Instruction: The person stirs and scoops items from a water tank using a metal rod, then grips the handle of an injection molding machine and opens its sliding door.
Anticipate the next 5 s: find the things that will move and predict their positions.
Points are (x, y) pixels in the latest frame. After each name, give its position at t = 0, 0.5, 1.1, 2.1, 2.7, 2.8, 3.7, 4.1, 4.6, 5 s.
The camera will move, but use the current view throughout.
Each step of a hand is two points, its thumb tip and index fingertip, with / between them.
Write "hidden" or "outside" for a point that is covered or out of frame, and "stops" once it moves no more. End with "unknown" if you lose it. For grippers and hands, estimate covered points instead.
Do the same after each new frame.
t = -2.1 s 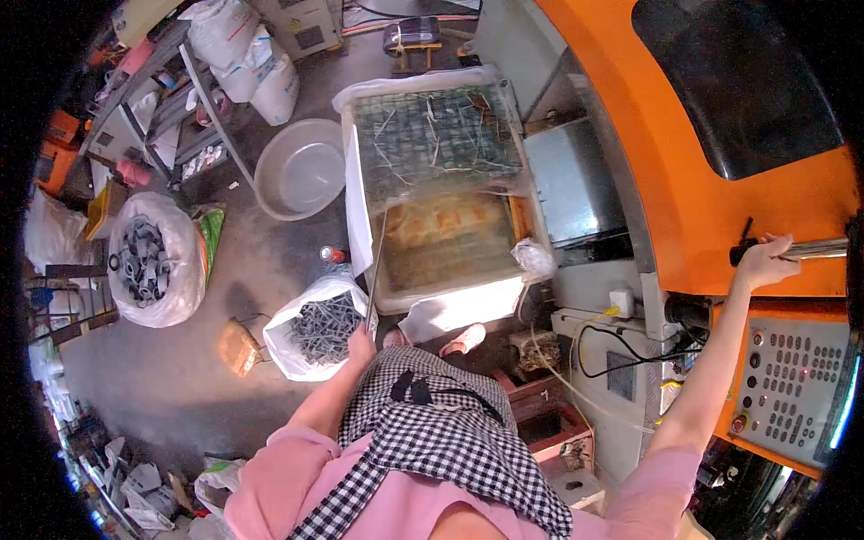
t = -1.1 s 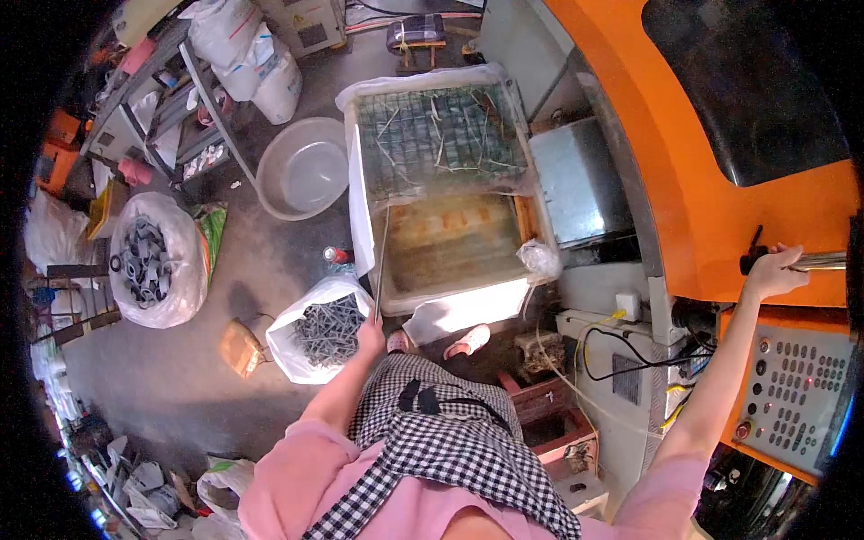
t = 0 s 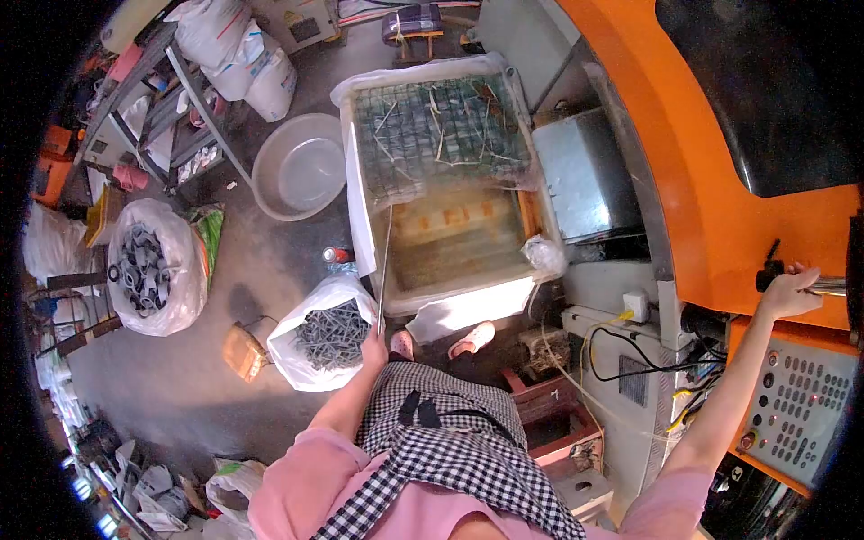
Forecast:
thin metal rod: (385, 269) (390, 250) (389, 264) (380, 297) (375, 309) (373, 307) (386, 321) stops
left hand: (382, 334)/(377, 321) (394, 296)/(387, 288) (387, 325)/(380, 313) (357, 334)/(355, 332) (378, 332)/(375, 331) (380, 333)/(376, 332) (375, 320)/(370, 316) (379, 307)/(376, 310) (371, 294)/(368, 289) (376, 291)/(374, 281)

